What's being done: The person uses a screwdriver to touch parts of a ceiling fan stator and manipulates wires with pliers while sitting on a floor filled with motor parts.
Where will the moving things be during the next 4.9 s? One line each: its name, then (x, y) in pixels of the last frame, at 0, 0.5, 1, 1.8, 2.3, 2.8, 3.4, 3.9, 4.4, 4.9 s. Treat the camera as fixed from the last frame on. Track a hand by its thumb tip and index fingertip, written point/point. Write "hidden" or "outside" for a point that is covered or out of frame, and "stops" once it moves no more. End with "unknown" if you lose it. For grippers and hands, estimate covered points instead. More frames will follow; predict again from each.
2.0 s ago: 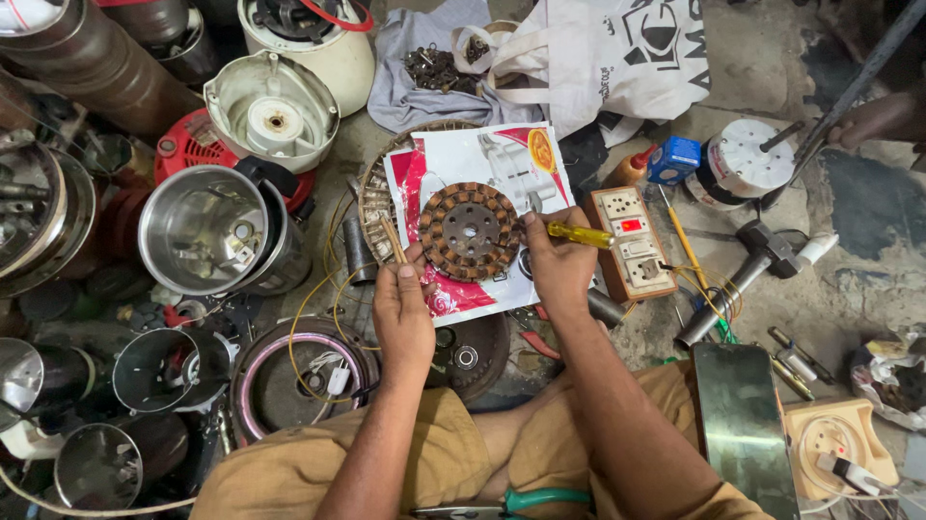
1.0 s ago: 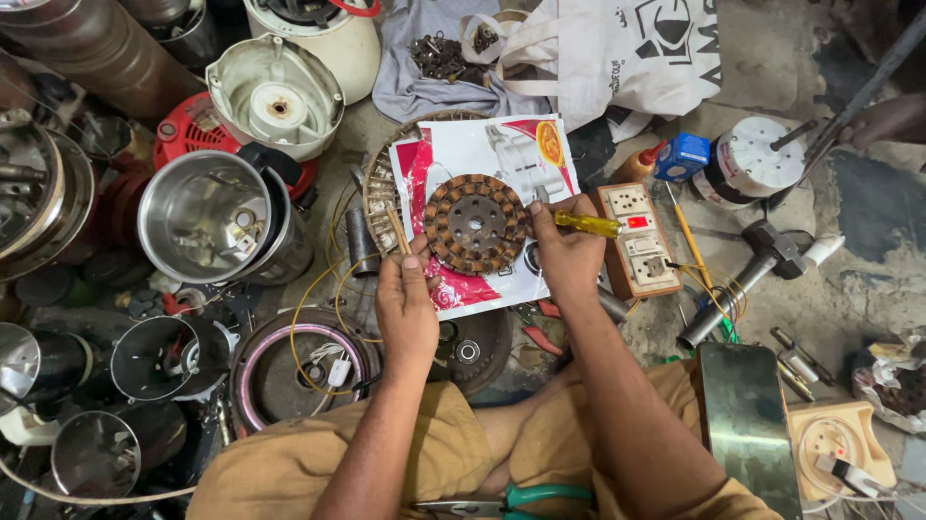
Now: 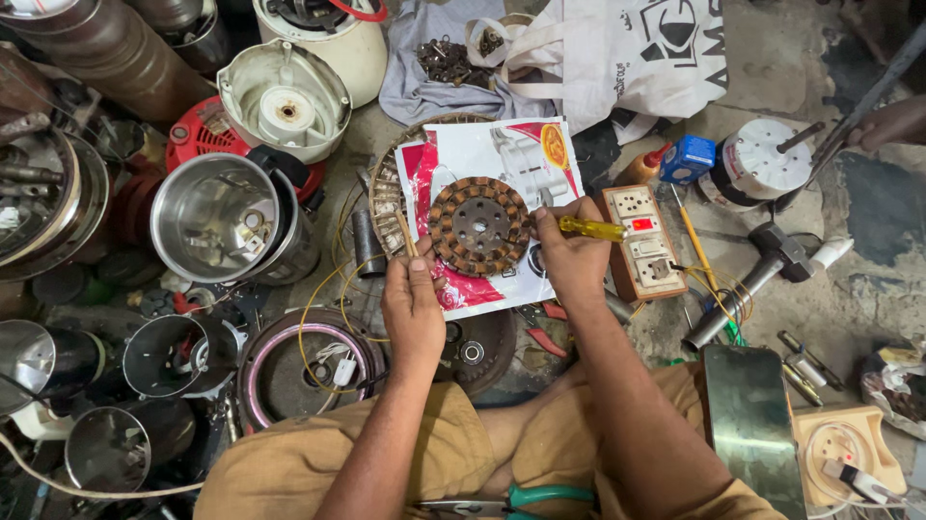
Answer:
yellow-handled screwdriver: (583, 227) (585, 230) (587, 228) (598, 256) (573, 336) (614, 302) (616, 296) (617, 293) (615, 295) (599, 295)
test probe with yellow lead: (404, 235) (402, 234) (405, 235) (401, 234) (460, 282) (509, 293) (506, 292) (504, 283) (510, 292) (510, 291)
test probe with black grip: (408, 235) (408, 234) (411, 235) (407, 234) (493, 245) (565, 254) (558, 249) stops
left hand: (417, 259)/(430, 256) (416, 260)/(429, 257) (417, 261)/(432, 257) (413, 261)/(427, 252) (475, 308)/(485, 291) (497, 316)/(489, 298) (494, 322)/(485, 303) (493, 318)/(484, 299) (498, 321)/(490, 302) (499, 322)/(490, 303)
right hand: (542, 211)/(554, 219) (543, 212)/(555, 221) (544, 213)/(553, 218) (554, 242)/(559, 237) (544, 344)/(537, 340) (584, 299)/(579, 285) (583, 292)/(577, 280) (583, 293)/(575, 281) (583, 295)/(577, 283) (579, 290)/(576, 272)

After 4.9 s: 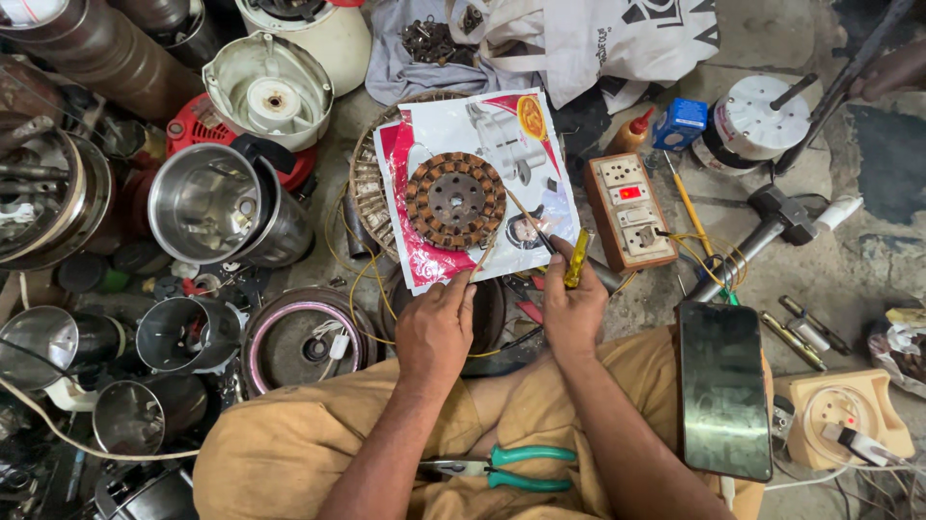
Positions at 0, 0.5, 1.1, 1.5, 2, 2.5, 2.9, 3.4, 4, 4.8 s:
yellow-handled screwdriver: (576, 261) (581, 257) (586, 254) (585, 254) (587, 252) (582, 253) (582, 254) (582, 256) (580, 256) (566, 236)
test probe with yellow lead: (483, 259) (434, 205) (471, 246) (467, 238) (465, 241) (466, 243) (466, 243) (466, 244) (464, 243) (458, 247)
test probe with black grip: (531, 222) (531, 223) (530, 220) (528, 219) (532, 219) (533, 218) (533, 219) (532, 219) (531, 221) (522, 205)
left hand: (473, 289)/(464, 271) (413, 250)/(414, 223) (431, 270)/(446, 248) (436, 265)/(443, 239) (431, 267)/(440, 243) (431, 271)/(440, 247) (431, 271)/(439, 247) (429, 270)/(440, 247) (428, 270)/(438, 248) (422, 271)/(435, 251)
right hand: (555, 256)/(554, 239) (556, 254)/(551, 238) (556, 252)/(550, 238) (555, 252)/(548, 239) (557, 249)/(553, 236) (557, 249)/(556, 236) (556, 249)/(553, 237) (556, 250)/(551, 238) (554, 252)/(552, 240) (541, 234)/(538, 221)

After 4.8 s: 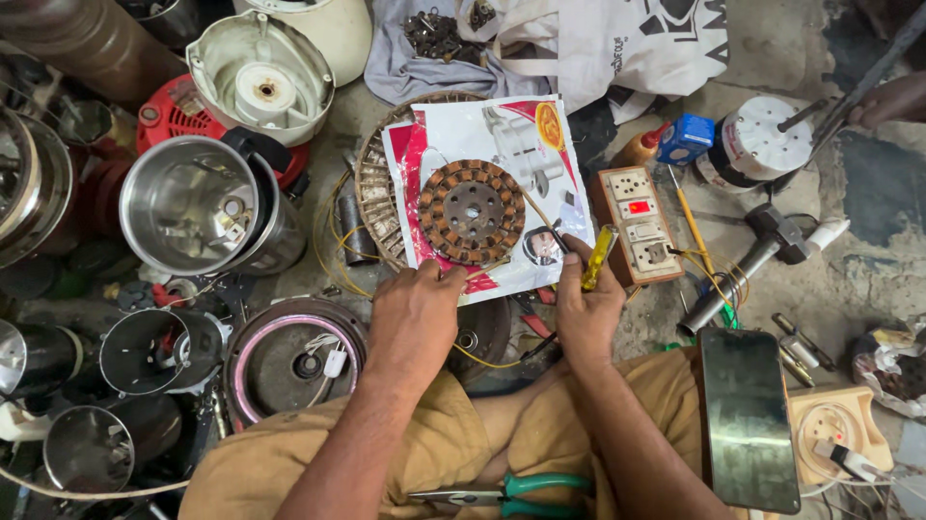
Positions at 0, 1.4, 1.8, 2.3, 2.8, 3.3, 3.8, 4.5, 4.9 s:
yellow-handled screwdriver: (596, 260) (595, 257) (596, 257) (594, 253) (582, 252) (582, 243) stops
test probe with yellow lead: (483, 270) (490, 265) (491, 264) (489, 270) (492, 257) (494, 271) (495, 271) (491, 249) (469, 238)
left hand: (443, 297)/(456, 274) (453, 290)/(463, 265) (451, 292)/(462, 267) (453, 297)/(460, 273) (468, 291)/(471, 267) (471, 304)/(468, 278) (472, 303)/(468, 280) (467, 292)/(467, 264) (448, 278)/(445, 248)

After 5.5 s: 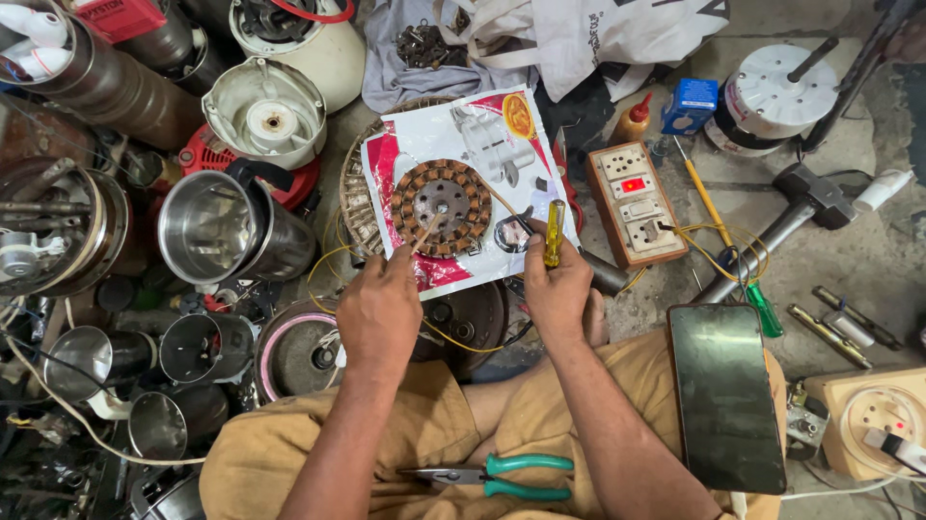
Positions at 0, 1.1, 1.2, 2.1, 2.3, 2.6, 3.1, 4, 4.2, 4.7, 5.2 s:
yellow-handled screwdriver: (554, 235) (553, 239) (551, 238) (534, 239) stops
test probe with yellow lead: (425, 235) (438, 233) (438, 233) (447, 238) (442, 240) (438, 240) (439, 240) (439, 242) (457, 270) stops
left hand: (408, 272)/(402, 247) (423, 266)/(416, 244) (423, 267)/(417, 244) (431, 268)/(426, 250) (429, 271)/(422, 250) (424, 273)/(417, 249) (425, 274)/(418, 256) (423, 277)/(418, 260) (436, 300)/(436, 281) stops
right hand: (534, 238)/(532, 224) (534, 240)/(532, 224) (533, 239)/(533, 224) (523, 245)/(528, 245) (523, 246)/(528, 248) (523, 247)/(527, 245) stops

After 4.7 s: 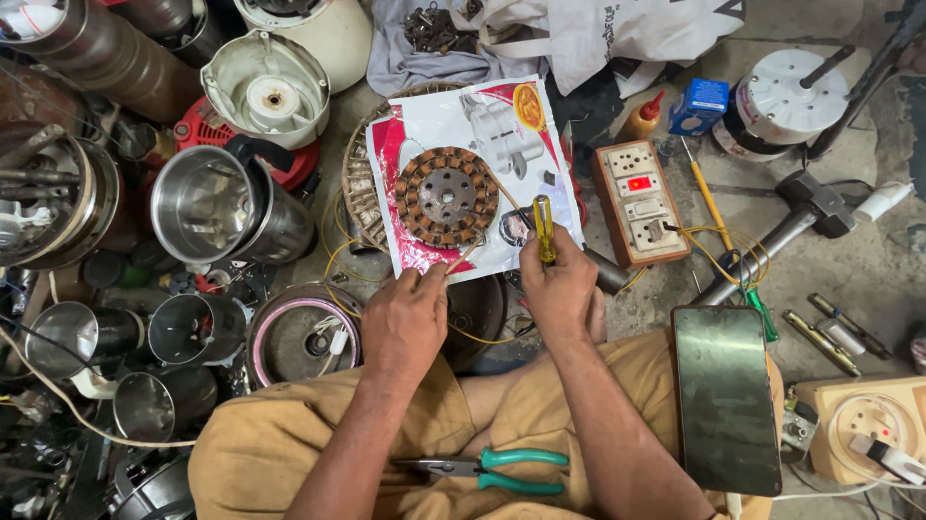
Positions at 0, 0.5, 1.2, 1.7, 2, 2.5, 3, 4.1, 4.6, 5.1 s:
yellow-handled screwdriver: (544, 231) (544, 232) (547, 232) (546, 231) (546, 232) (547, 232) (558, 251) (567, 164) (554, 167) (551, 172)
test probe with yellow lead: (463, 259) (464, 262) (441, 233) (439, 234) (439, 231) (440, 232) (424, 224) (370, 166) (388, 162) (390, 166)
test probe with black grip: (515, 207) (515, 206) (514, 203) (514, 202) (508, 201) (510, 201) (535, 229) (377, 164) (394, 162) (396, 165)
left hand: (442, 285)/(441, 265) (443, 289)/(443, 267) (427, 264)/(421, 248) (426, 264)/(421, 249) (425, 263)/(419, 247) (426, 263)/(421, 247) (429, 258)/(431, 253) (383, 187)/(399, 188) (399, 184)/(416, 187) (400, 187)/(417, 189)
right hand: (531, 235)/(536, 234) (532, 235)/(535, 234) (532, 234)/(539, 241) (531, 234)/(538, 236) (530, 234)/(537, 235) (532, 233)/(537, 229) (533, 245)/(541, 230) (522, 152)/(530, 156) (504, 157)/(516, 158) (505, 160)/(516, 161)

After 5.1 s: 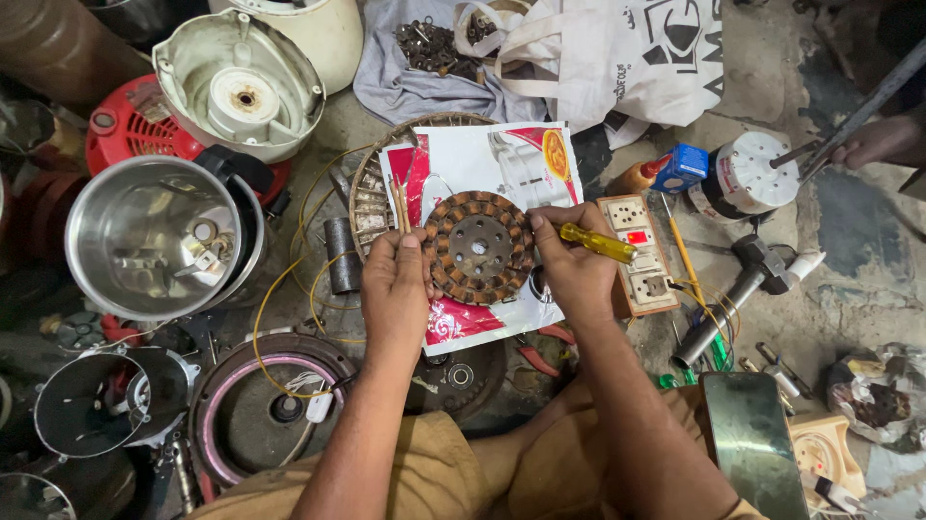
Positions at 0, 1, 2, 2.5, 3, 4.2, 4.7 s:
yellow-handled screwdriver: (587, 238) (588, 240) (583, 238) (586, 235) (590, 244) (560, 415) (603, 320)
copper-wound ceiling fan stator: (477, 247) (476, 250) (474, 253) (475, 253) (474, 257) (480, 286) (480, 286)
test probe with yellow lead: (398, 209) (398, 208) (399, 207) (400, 208) (397, 208) (496, 334) (449, 328)
test probe with black grip: (405, 209) (405, 207) (406, 207) (408, 207) (405, 207) hidden (566, 259)
left hand: (412, 237)/(428, 239) (413, 236)/(427, 239) (413, 236)/(429, 238) (413, 237)/(429, 238) (412, 236)/(427, 239) (508, 374)/(512, 366) (419, 372)/(424, 343)
right hand: (535, 218)/(547, 220) (534, 223)/(546, 224) (532, 225)/(541, 225) (533, 220)/(544, 223) (537, 226)/(547, 228) (534, 410)/(537, 397) (584, 298)/(582, 284)

